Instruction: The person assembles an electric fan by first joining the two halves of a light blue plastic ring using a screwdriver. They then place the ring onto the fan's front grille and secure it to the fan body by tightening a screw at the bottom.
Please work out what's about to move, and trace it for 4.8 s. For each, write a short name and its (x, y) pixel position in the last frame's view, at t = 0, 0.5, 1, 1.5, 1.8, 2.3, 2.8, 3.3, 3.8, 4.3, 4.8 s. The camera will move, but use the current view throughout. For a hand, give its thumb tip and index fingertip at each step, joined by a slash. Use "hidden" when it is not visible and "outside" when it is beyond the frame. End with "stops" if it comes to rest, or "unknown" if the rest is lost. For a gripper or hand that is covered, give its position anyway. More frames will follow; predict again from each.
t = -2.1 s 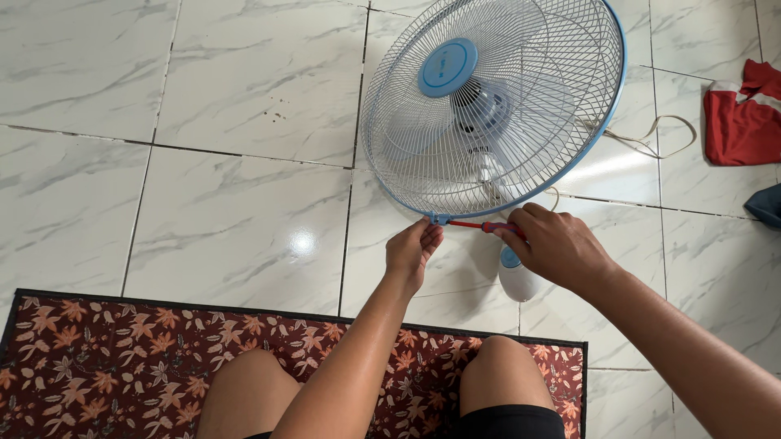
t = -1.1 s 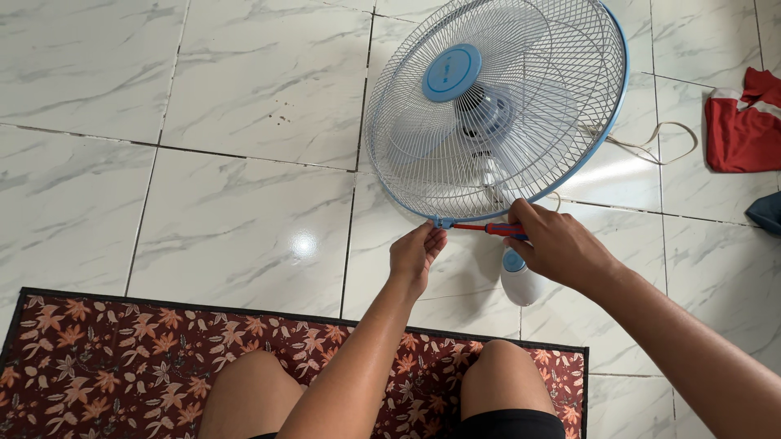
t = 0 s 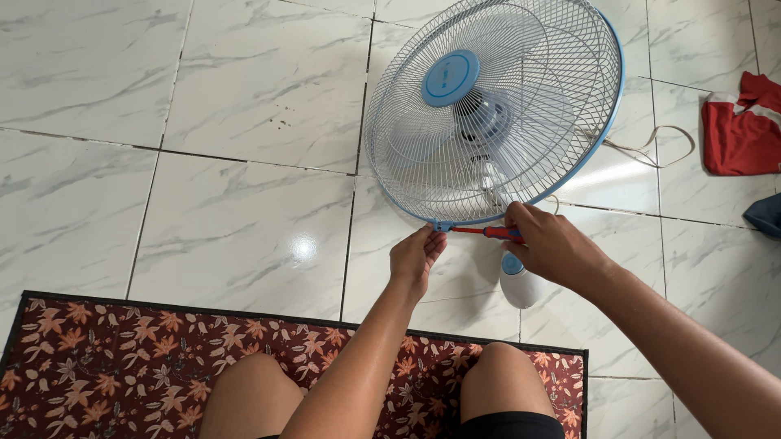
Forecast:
red and blue screwdriver: (491, 232) (491, 229) (489, 231) (490, 230) (491, 232) (491, 230) (488, 235) (491, 232) (584, 231) (567, 249) (560, 249)
left hand: (427, 224)/(435, 229) (427, 224)/(436, 229) (426, 223)/(435, 228) (426, 223)/(435, 227) (426, 222)/(435, 226) (426, 223)/(435, 227) (426, 223)/(435, 227) (427, 222)/(435, 227) (412, 212)/(419, 222) (372, 156)/(398, 171) (379, 151)/(401, 161)
right hand: (501, 242)/(513, 226) (504, 238)/(513, 227) (500, 237)/(515, 228) (501, 240)/(516, 226) (499, 245)/(519, 229) (502, 238)/(520, 231) (496, 243)/(512, 232) (496, 241)/(506, 227) (585, 242)/(586, 247) (565, 241)/(579, 233) (491, 221)/(499, 198)

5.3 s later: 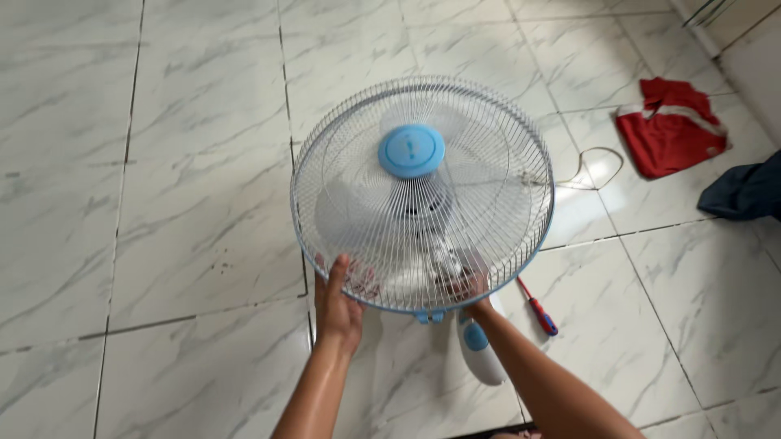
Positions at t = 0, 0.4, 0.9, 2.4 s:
white and light blue electric fan: (425, 201) (433, 205) (404, 204) (374, 231)
left hand: (342, 259)/(327, 245) (361, 253)/(332, 242) (331, 266)/(321, 259) (304, 300)/(321, 312)

